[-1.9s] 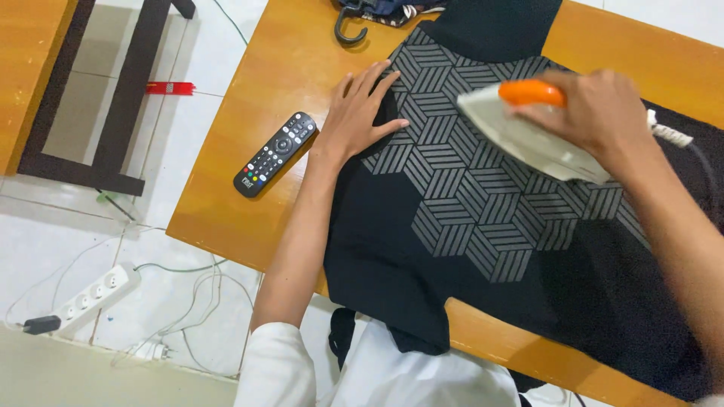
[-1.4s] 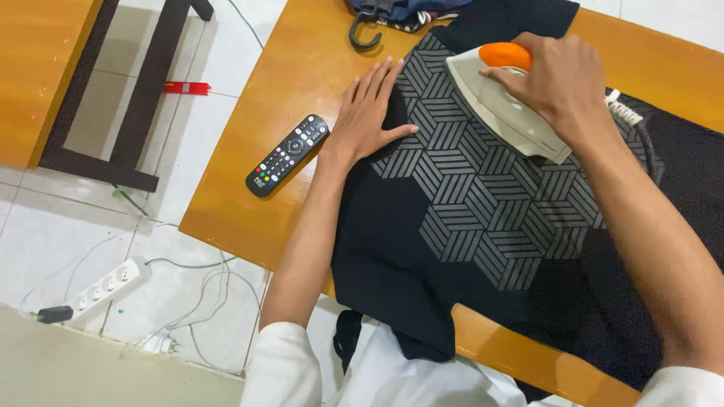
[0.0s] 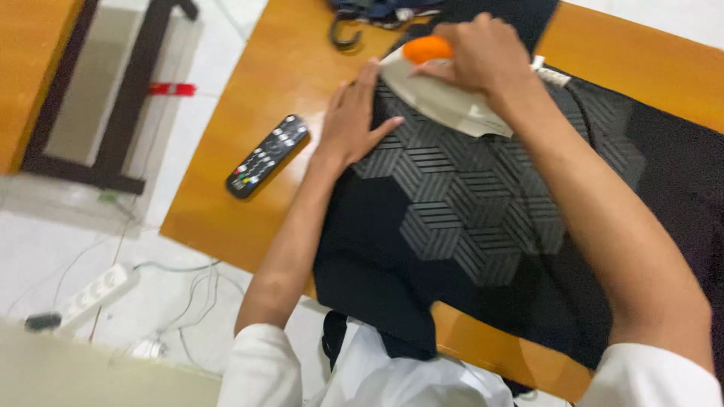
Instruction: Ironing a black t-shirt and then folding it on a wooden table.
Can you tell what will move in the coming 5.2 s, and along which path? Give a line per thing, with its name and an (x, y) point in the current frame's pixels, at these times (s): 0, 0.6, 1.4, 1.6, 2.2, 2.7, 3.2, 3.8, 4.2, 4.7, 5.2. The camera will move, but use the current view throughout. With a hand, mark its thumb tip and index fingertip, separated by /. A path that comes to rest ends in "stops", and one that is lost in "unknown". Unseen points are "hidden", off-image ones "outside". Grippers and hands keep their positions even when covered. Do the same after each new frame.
white iron with orange handle: (443, 86) (687, 158) (440, 81) (438, 84) (706, 183) (480, 102) (509, 108) (649, 146) (477, 93) (444, 86) (421, 87)
left hand: (402, 120)/(378, 63) (401, 119)/(383, 70) (401, 122)/(373, 55) (399, 123)/(374, 57) (396, 122)/(389, 77) (395, 125)/(360, 55) (388, 122)/(361, 58) (391, 120)/(366, 57) (371, 107)/(356, 63) (357, 96)/(348, 67) (348, 94)/(342, 63)
right hand: (412, 74)/(443, 43) (675, 149)/(698, 119) (401, 64)/(437, 46) (408, 74)/(439, 40) (717, 169)/outside (479, 84)/(494, 74) (515, 92)/(536, 84) (661, 130)/(688, 118) (481, 75)/(490, 59) (453, 61)/(465, 43) (425, 68)/(428, 39)

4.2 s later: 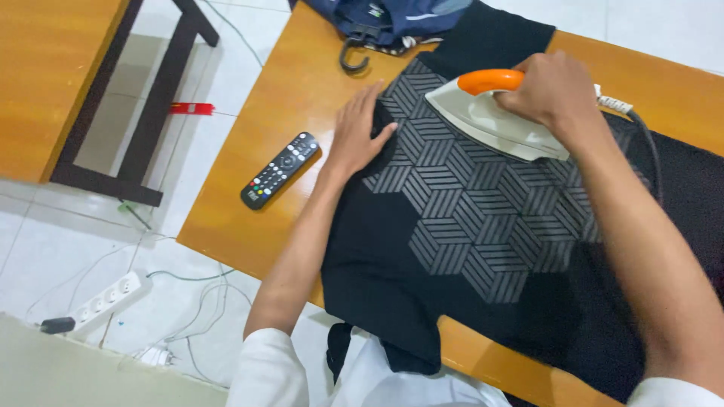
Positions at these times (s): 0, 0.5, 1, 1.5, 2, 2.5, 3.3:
white iron with orange handle: (497, 112) (464, 105) (442, 106) (439, 98) (449, 116) (592, 147) (664, 217)
left hand: (394, 123)/(381, 82) (382, 113)/(374, 86) (373, 110)/(369, 83) (376, 108)/(368, 89) (366, 108)/(372, 101) (364, 112)/(373, 107) (367, 107)/(374, 100)
right hand: (501, 96)/(509, 81) (474, 82)/(486, 66) (447, 89)/(450, 62) (449, 76)/(458, 61) (462, 103)/(468, 90) (608, 133)/(628, 132) (680, 204)/(699, 210)

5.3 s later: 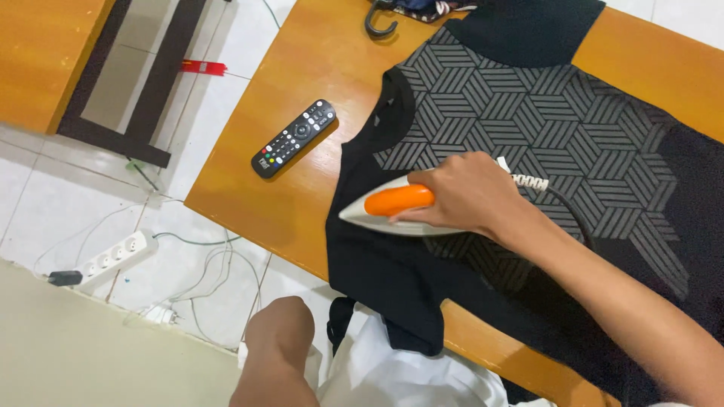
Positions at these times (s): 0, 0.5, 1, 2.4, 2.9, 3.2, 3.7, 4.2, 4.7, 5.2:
white iron with orange handle: (409, 208) (402, 194) (410, 192) (508, 255) (634, 350) (671, 335) (584, 272) (418, 210) (677, 310) (538, 248)
right hand: (394, 218)/(415, 189) (383, 198)/(408, 174) (390, 196)/(421, 177) (491, 264)/(513, 243) (614, 366)/(647, 345) (657, 342)/(696, 338) (566, 281)/(593, 265) (406, 211)/(416, 182) (684, 316)/(693, 308) (541, 254)/(548, 242)

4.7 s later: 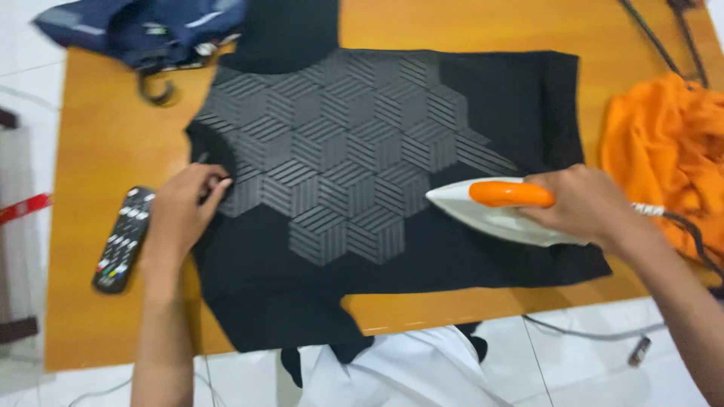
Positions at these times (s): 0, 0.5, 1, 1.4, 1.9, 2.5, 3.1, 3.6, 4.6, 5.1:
white iron with orange handle: (511, 207) (393, 220) (252, 251) (258, 266) (424, 184) (397, 151) (334, 122) (313, 114) (271, 99) hidden
left hand: (226, 183)/(223, 177) (221, 161)/(218, 157) (205, 176)/(206, 176) (210, 170)/(204, 176) (224, 169)/(200, 171) (236, 171)/(213, 156) (254, 178)/(210, 132) (250, 179)/(221, 133) (242, 174)/(190, 129) (252, 168)/(213, 128)
right hand: (515, 210)/(520, 198) (396, 225)/(399, 210) (258, 245)/(245, 222) (265, 263)/(257, 247) (433, 189)/(435, 169) (400, 139)/(407, 133) (328, 113)/(330, 94) unknown

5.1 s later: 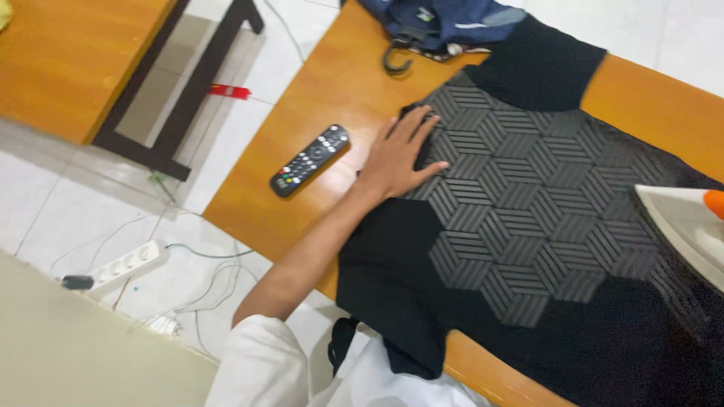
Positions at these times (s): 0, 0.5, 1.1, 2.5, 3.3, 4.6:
white iron with orange handle: hidden hidden (481, 121) (464, 122) (699, 309) outside
left hand: (445, 167)/(437, 118) (447, 166)/(440, 120) (438, 165)/(424, 114) (432, 157)/(416, 101) (435, 153)/(437, 120) (430, 166)/(433, 132)

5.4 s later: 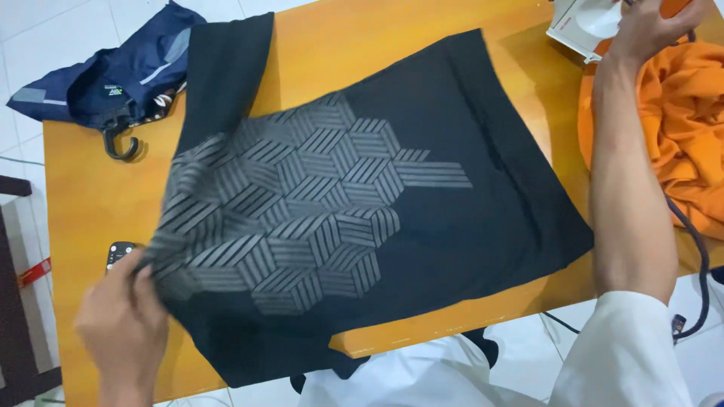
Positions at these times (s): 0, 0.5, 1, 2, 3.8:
white iron with orange handle: (600, 23) (578, 40) (581, 45) hidden hidden
black t-shirt with grey geometric print: (362, 203) (341, 225) (350, 241) (327, 221) (316, 211)
left hand: (143, 272)/(140, 256) (124, 292)/(121, 275) (182, 229)/(196, 231) (259, 293)/(250, 233) (153, 86)/(104, 55)
right hand: outside (641, 16)/(648, 16) (603, 60)/(593, 61) (443, 162)/(440, 114) outside

